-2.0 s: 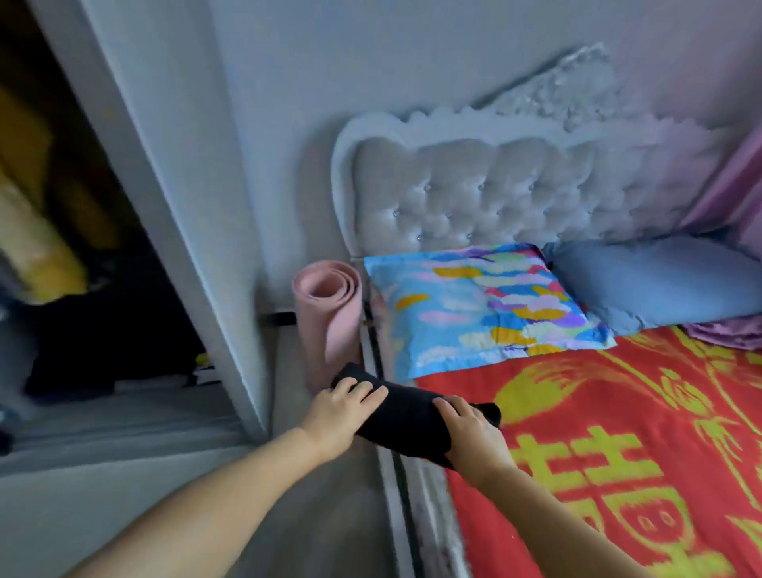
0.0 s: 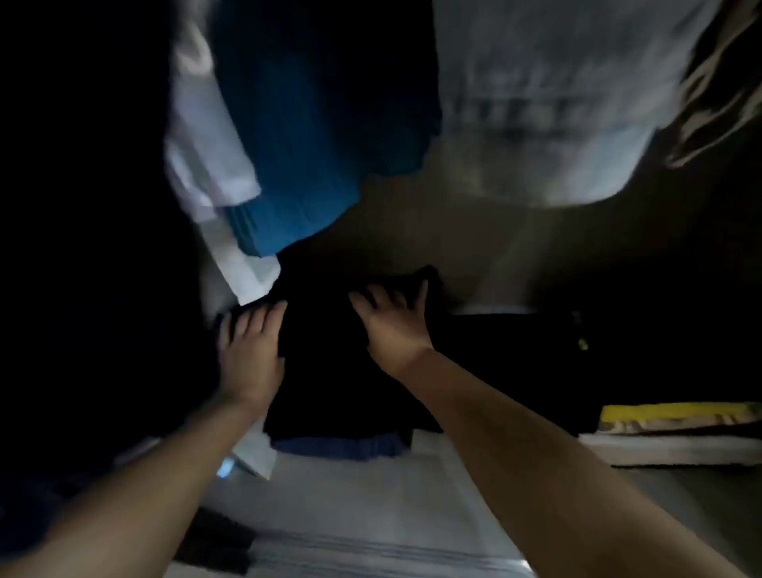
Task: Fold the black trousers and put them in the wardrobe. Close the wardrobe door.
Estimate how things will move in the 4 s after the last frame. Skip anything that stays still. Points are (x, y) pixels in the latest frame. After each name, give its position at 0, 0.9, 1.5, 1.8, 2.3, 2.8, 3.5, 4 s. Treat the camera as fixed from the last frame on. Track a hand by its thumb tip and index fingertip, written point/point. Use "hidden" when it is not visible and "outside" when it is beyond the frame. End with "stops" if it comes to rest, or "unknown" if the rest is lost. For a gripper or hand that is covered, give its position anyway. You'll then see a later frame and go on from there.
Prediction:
folded black trousers: (333, 355) (416, 260) (416, 260) (416, 260) (416, 260) (416, 260) hidden hidden
left hand: (277, 360)/(280, 312) (374, 413)/(376, 363) outside/(473, 469) unknown
right hand: (361, 333)/(353, 291) (420, 416)/(412, 363) outside/(700, 449) unknown

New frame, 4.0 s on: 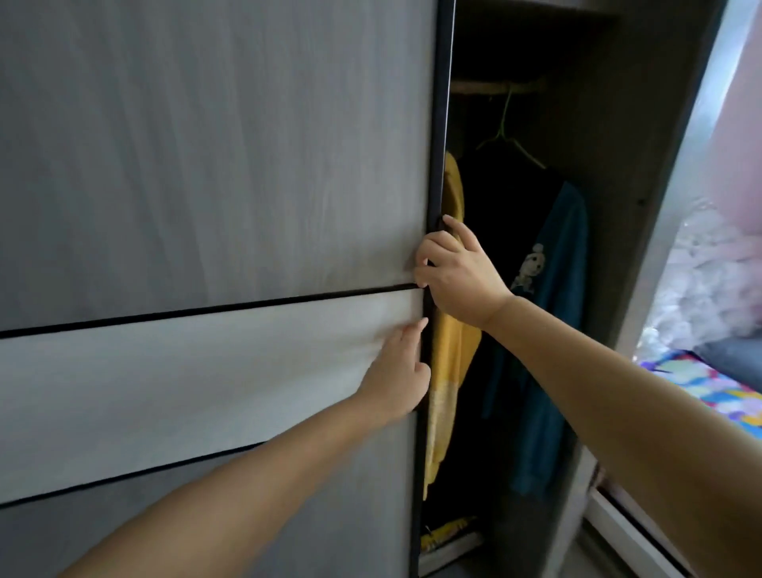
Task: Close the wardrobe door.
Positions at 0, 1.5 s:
grey sliding wardrobe door with white band: (220, 364) (388, 349)
left hand: (418, 358)/(426, 310) (493, 265)/(518, 198)
right hand: (438, 276)/(423, 280) (473, 339)/(508, 305)

